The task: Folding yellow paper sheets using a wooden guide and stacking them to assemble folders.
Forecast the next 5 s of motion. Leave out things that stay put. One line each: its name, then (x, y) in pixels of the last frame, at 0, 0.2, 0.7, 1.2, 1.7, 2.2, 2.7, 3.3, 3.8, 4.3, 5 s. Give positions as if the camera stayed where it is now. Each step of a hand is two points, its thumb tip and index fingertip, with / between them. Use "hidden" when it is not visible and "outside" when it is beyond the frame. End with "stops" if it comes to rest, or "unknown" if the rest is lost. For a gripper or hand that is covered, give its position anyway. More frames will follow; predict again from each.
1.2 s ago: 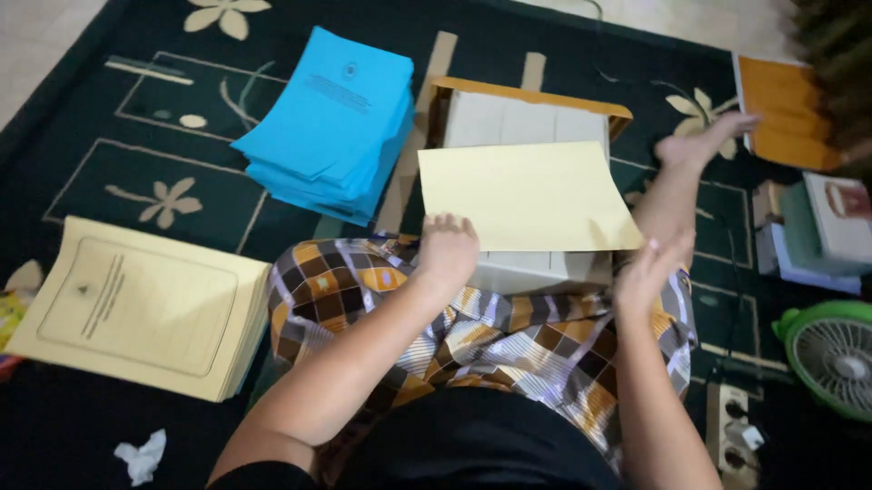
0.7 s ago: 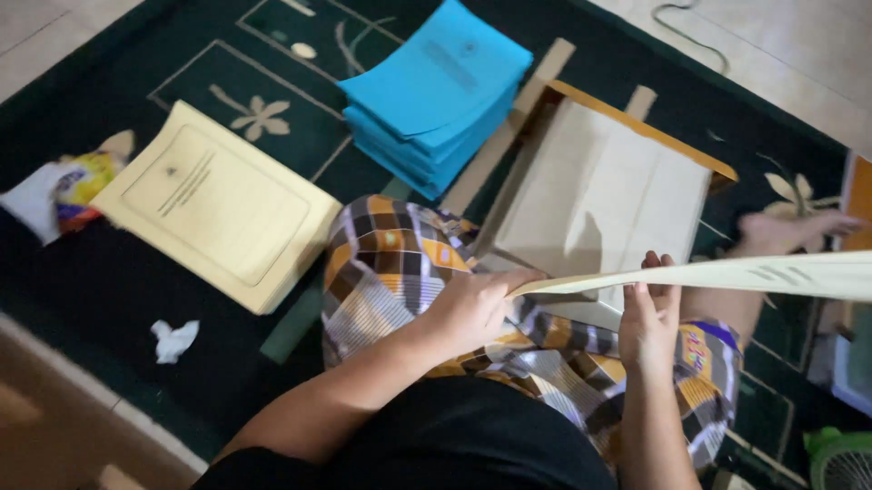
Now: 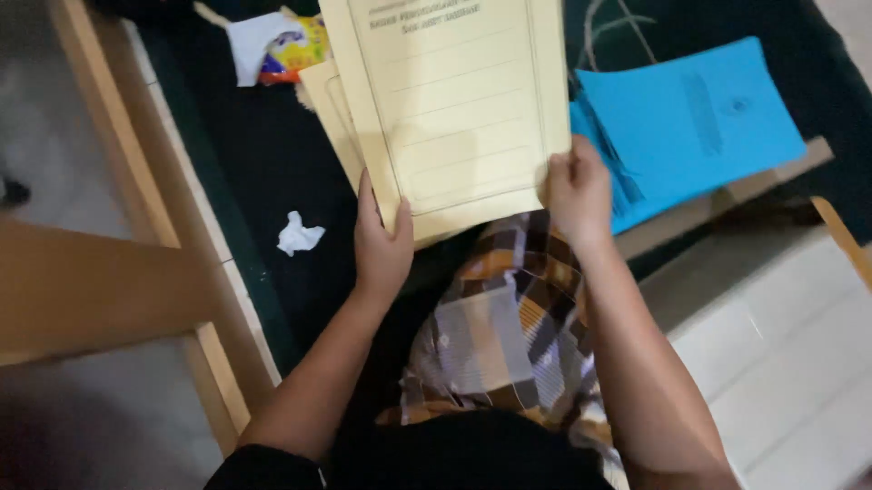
single yellow folder: (456, 84) (400, 109) (401, 120) (403, 126) (403, 126) (403, 126) (392, 118) (406, 128) (404, 128) (405, 125) (408, 121)
stack of yellow folders: (341, 129) (341, 129) (341, 129) (341, 129) (341, 129) (341, 129) (424, 150) (420, 162) (412, 165) (416, 158) (417, 158)
crumpled white tissue: (298, 235) (298, 235) (298, 235) (298, 235) (336, 205) (527, 72) stops
colourful tissue packet: (279, 48) (279, 48) (279, 48) (279, 48) (279, 48) (279, 48) (279, 48) (297, 57) hidden hidden hidden
left hand: (402, 203)/(367, 172) (376, 198)/(339, 180) (390, 202)/(356, 186) (354, 209)/(341, 185) (335, 206)/(336, 196) (373, 56)/(359, 42) (348, 171)/(334, 176) (282, 50)/(278, 63) (293, 145)/(312, 157) (376, 166)/(362, 175) (323, 140)/(367, 175)
right hand: (562, 159)/(559, 139) (503, 151)/(501, 137) (498, 162)/(502, 137) (491, 155)/(506, 144) (464, 170)/(464, 152) (488, 161)/(502, 144) (460, 146)/(473, 139) (465, 152)/(477, 152) (460, 147)/(468, 147) (469, 146)/(475, 163) (473, 135)/(472, 163)

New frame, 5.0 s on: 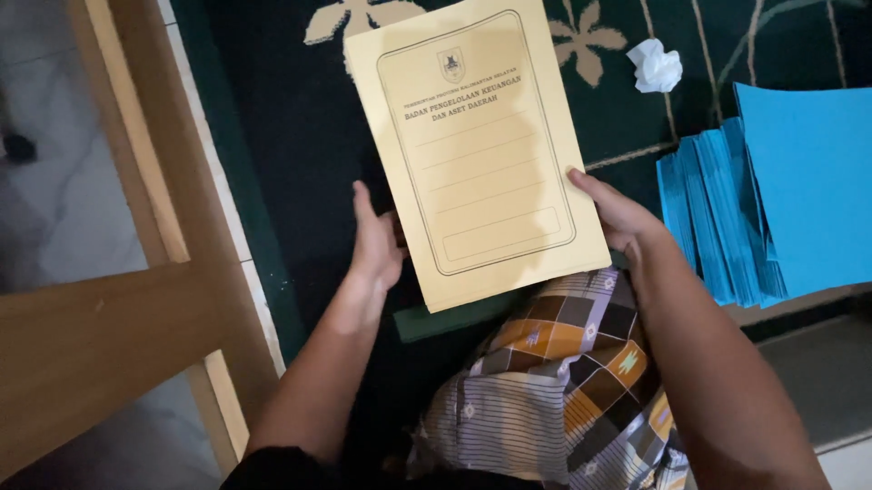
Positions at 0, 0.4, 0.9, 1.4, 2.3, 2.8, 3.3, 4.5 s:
single yellow folder: (477, 150) (478, 150) (475, 146) (473, 152) (330, 73) (228, 72) (265, 81) hidden
stack of yellow folders: (477, 154) (478, 154) (476, 150) (472, 155) (326, 76) (230, 76) (264, 84) hidden
left hand: (358, 169)/(411, 198) (371, 169)/(417, 201) (435, 204)/(418, 190) (439, 204)/(414, 192) (254, 184)/(292, 142) (387, 189)/(416, 168) (377, 173)/(394, 150) (777, 488)/(808, 422)
right hand: (560, 168)/(548, 190) (572, 159)/(541, 196) (558, 162)/(546, 188) (562, 166)/(545, 197) (434, 92)/(439, 84) (323, 78)/(329, 67) (327, 81)/(340, 93) outside

